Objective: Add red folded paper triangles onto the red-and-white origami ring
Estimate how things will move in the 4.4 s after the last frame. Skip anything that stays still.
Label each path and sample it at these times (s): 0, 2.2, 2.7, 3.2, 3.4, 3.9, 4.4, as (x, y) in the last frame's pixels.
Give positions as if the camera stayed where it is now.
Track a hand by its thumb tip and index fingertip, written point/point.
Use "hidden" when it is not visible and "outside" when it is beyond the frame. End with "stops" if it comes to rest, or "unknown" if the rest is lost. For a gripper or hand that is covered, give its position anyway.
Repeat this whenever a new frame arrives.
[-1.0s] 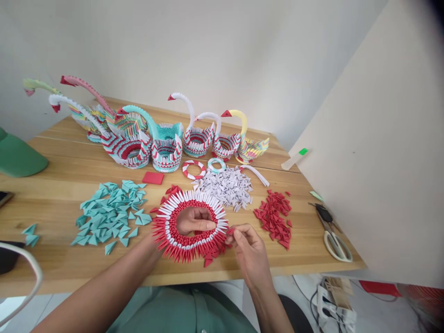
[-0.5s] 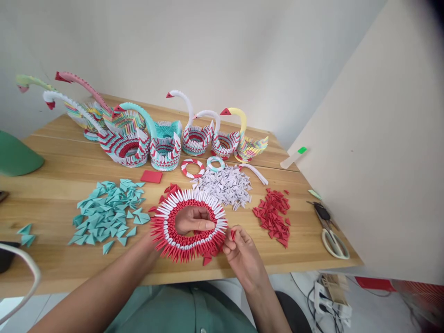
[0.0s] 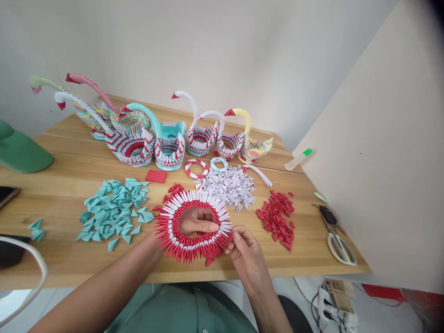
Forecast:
red-and-white origami ring: (194, 226) hidden hidden (196, 224) (195, 224) (197, 225) (190, 212)
right hand: (234, 232)/(232, 233) (231, 241)/(236, 237) (227, 233)/(235, 229) (231, 222)/(232, 216) (232, 225)/(227, 226) (226, 224)/(224, 230) (243, 235)/(239, 227)

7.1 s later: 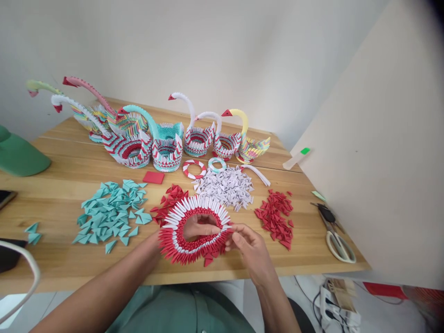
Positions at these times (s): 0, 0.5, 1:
right hand: (232, 231)/(228, 232) (229, 229)/(226, 235) (235, 222)/(225, 226)

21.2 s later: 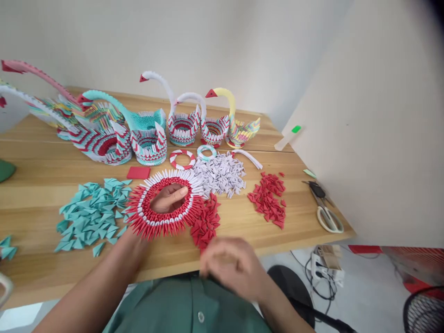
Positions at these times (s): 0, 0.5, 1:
red-and-white origami ring: (165, 203) (165, 201) (179, 214)
left hand: (190, 189)/(186, 202) (192, 187)/(189, 198) (204, 206)/(204, 214)
right hand: (216, 268)/(207, 265) (220, 208)/(212, 208) (230, 208)/(229, 213)

